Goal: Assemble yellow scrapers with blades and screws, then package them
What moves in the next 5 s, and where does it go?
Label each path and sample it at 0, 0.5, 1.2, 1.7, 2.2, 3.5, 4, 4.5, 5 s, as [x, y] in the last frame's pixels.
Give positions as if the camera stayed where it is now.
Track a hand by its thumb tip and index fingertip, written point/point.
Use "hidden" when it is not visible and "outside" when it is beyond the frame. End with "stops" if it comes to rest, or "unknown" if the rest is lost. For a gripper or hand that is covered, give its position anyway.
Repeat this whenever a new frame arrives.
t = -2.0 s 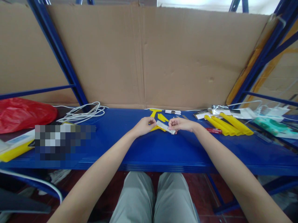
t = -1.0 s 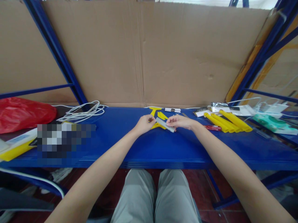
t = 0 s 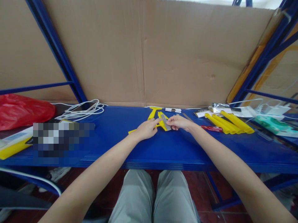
left hand: [155, 128]/[162, 120] [156, 128]/[165, 124] [158, 129]/[168, 125] [157, 128]/[168, 124] [155, 125]/[163, 120] [160, 129]/[166, 123] [159, 128]/[161, 120] [159, 128]/[162, 120] [156, 128]/[167, 124]
right hand: [164, 124]/[168, 125] [165, 125]/[167, 125] [164, 120]/[167, 122] [163, 118]/[167, 122] [164, 124]/[165, 124] [164, 117]/[168, 121] [164, 118]/[166, 122] [164, 118]/[164, 117] [164, 116]/[166, 113]

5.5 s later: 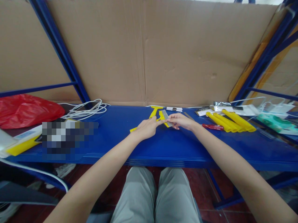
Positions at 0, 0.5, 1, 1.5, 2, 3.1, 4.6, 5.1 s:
metal scraper blade: [167, 118] [166, 119] [165, 125] [165, 125] [166, 125] [165, 124] hidden hidden
yellow plastic clamp plate: [164, 114] [164, 114] [164, 114] [164, 114] [164, 114] [171, 109] [164, 122] [164, 124]
left hand: [155, 125]/[166, 120] [156, 125]/[164, 120] [155, 128]/[163, 125] stops
right hand: [166, 121]/[168, 121] [166, 122]/[168, 123] [187, 113]/[185, 114] [187, 116]/[189, 118] [170, 117]/[171, 120] [177, 108]/[176, 110] [166, 121]/[162, 116] [164, 122]/[162, 125]

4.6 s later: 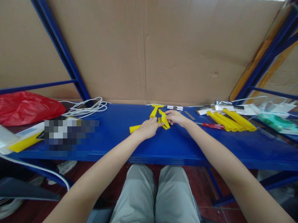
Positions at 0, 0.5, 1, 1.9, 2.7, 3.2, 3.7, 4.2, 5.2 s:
left hand: [154, 126]/[163, 124] [154, 126]/[163, 124] [155, 126]/[162, 124] [155, 126]/[160, 123] [154, 126]/[162, 122] [159, 124]/[167, 120] [161, 125]/[166, 116] [160, 122]/[166, 113] [157, 123]/[161, 118]
right hand: [166, 119]/[163, 115] [165, 120]/[162, 124] [165, 121]/[162, 124] [166, 122]/[161, 124] [166, 121]/[160, 123] [167, 113]/[165, 113] [166, 114]/[165, 114] [164, 112]/[163, 111] [163, 122]/[165, 122]

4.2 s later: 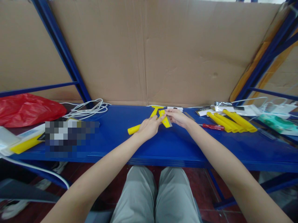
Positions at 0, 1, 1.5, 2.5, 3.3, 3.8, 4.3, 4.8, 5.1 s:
large yellow scraper handle: [147, 125] [145, 128] [143, 128] [153, 131] stops
yellow plastic clamp plate: [164, 119] [163, 123] [163, 122] [160, 117] [161, 118] [160, 118] [160, 117] [158, 116] [158, 116]
small silver screw: hidden hidden hidden hidden hidden [173, 113] [165, 115] stops
left hand: [160, 123]/[166, 114] [157, 125]/[161, 119] [156, 122]/[159, 118] [162, 120]/[162, 119] [164, 121]/[165, 120] [163, 121]/[164, 120] [163, 121]/[163, 120] [161, 119]/[162, 118] [161, 119]/[162, 118]
right hand: [164, 113]/[163, 112] [163, 123]/[165, 123] [161, 120]/[165, 121] [184, 116]/[180, 111] [184, 117]/[183, 116] [172, 115]/[172, 115] [164, 118]/[166, 116] [162, 117]/[165, 117] [163, 117]/[165, 117]

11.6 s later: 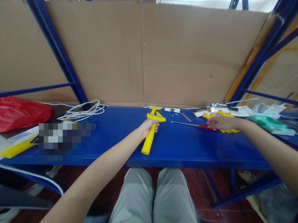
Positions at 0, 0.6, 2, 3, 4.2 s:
large yellow scraper handle: [151, 134] [134, 124] [138, 128] [138, 128] [133, 133]
yellow plastic clamp plate: [156, 118] [137, 110] [142, 113] [143, 113] [142, 116]
red-handled screwdriver: [198, 126] [194, 125] [174, 115] [174, 115] [171, 121]
left hand: [158, 121]/[159, 120] [140, 112]/[140, 111] [146, 117]/[145, 117] [146, 117]/[145, 117] [141, 122]/[142, 124]
right hand: [206, 125]/[207, 128] [198, 126]/[197, 127] [180, 115]/[178, 115] [180, 115]/[178, 115] [174, 123]/[175, 123]

